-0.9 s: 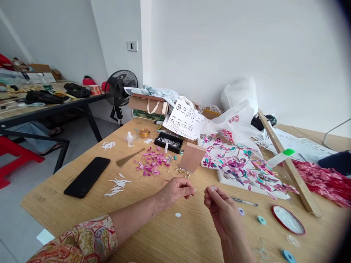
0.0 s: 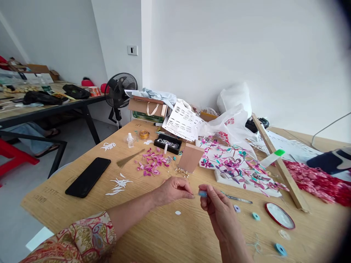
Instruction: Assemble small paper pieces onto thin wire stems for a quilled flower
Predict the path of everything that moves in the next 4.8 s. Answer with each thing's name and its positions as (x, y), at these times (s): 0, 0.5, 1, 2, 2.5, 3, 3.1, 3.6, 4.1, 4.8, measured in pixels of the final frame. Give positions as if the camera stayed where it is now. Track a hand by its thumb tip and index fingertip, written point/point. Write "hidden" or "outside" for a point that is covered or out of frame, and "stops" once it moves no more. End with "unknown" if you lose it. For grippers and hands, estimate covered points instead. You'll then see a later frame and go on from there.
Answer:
thin wire stem with blue paper petal: (201, 194) (196, 200) (197, 198) (195, 193) (196, 201) (192, 200) (190, 201) (193, 203) (200, 199) (213, 196)
left hand: (196, 198)/(191, 198) (195, 209)/(191, 209) (192, 208)/(187, 207) (188, 205)/(185, 203) (183, 215)/(180, 213) (179, 208)/(181, 203) (182, 215)/(185, 209) (188, 209)/(184, 212) (197, 202)/(194, 202) (202, 195)/(198, 197)
right hand: (207, 186)/(201, 191) (195, 194)/(198, 205) (197, 193)/(199, 204) (200, 190)/(195, 197) (192, 201)/(194, 211) (189, 200)/(190, 209) (187, 201)/(187, 210) (189, 203)/(192, 208) (201, 199)/(201, 200) (209, 197)/(210, 198)

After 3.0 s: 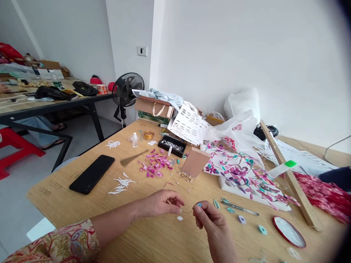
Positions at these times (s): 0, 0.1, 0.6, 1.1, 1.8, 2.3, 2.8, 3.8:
thin wire stem with blue paper petal: (197, 207) (195, 207) (198, 210) (205, 206) (219, 204) (222, 201) (216, 207) (226, 199)
left hand: (183, 214)/(185, 208) (186, 222)/(189, 215) (192, 216)/(188, 218) (202, 209)/(198, 209) (207, 202)/(203, 203) (211, 202)/(207, 204) (212, 209)/(209, 210) (223, 206)/(222, 207)
right hand: (194, 206)/(194, 216) (192, 208)/(192, 217) (193, 210)/(197, 215) (206, 206)/(206, 207) (214, 205)/(215, 206) (220, 203)/(221, 198) (217, 207)/(215, 208) (228, 203)/(227, 209)

